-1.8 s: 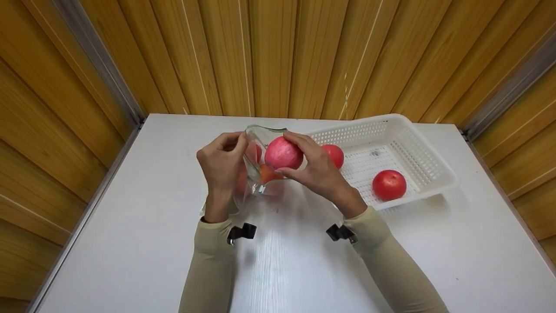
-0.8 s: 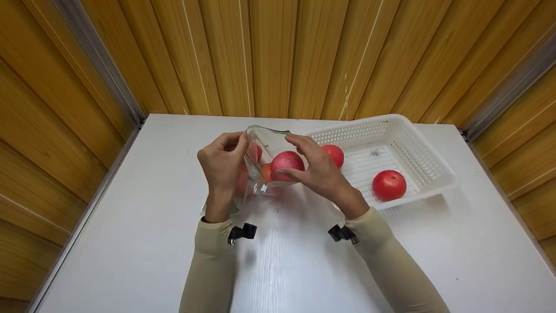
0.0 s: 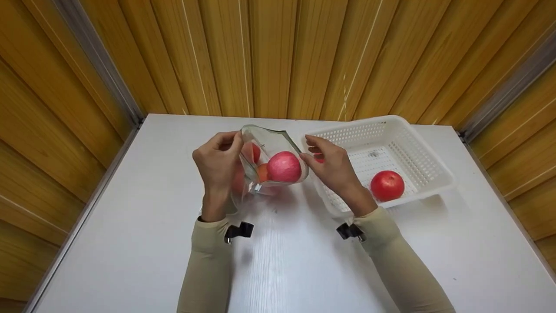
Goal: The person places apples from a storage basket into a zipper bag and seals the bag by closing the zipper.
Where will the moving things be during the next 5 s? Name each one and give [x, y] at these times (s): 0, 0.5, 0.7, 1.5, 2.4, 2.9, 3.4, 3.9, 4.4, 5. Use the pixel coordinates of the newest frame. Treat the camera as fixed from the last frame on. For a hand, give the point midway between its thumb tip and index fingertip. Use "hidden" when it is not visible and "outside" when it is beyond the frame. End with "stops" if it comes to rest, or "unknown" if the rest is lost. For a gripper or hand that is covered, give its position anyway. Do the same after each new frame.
clear zipper bag with green trim: [262, 164] [260, 163] [258, 161] [260, 144] [264, 163] [265, 164] [265, 166] [264, 164] [267, 167] [270, 168]
pink apple: [284, 168] [280, 165] [278, 163] [262, 162] [269, 179] [265, 180] [267, 181] [260, 184] [257, 189] [258, 189]
left hand: [243, 136] [236, 133] [233, 130] [237, 99] [247, 130] [243, 132] [248, 133] [244, 131] [250, 134] [254, 134]
right hand: [306, 152] [303, 153] [301, 148] [305, 138] [307, 151] [317, 149] [314, 150] [316, 151] [319, 151] [330, 149]

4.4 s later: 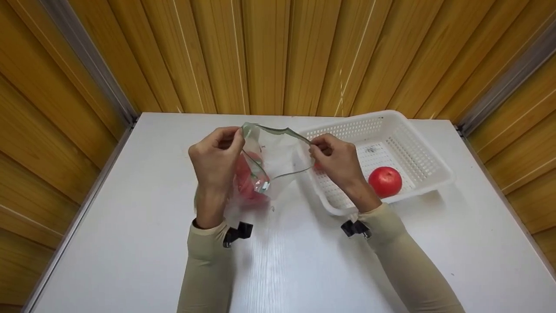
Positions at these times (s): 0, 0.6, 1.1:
right hand: [315, 149] [327, 146] unknown

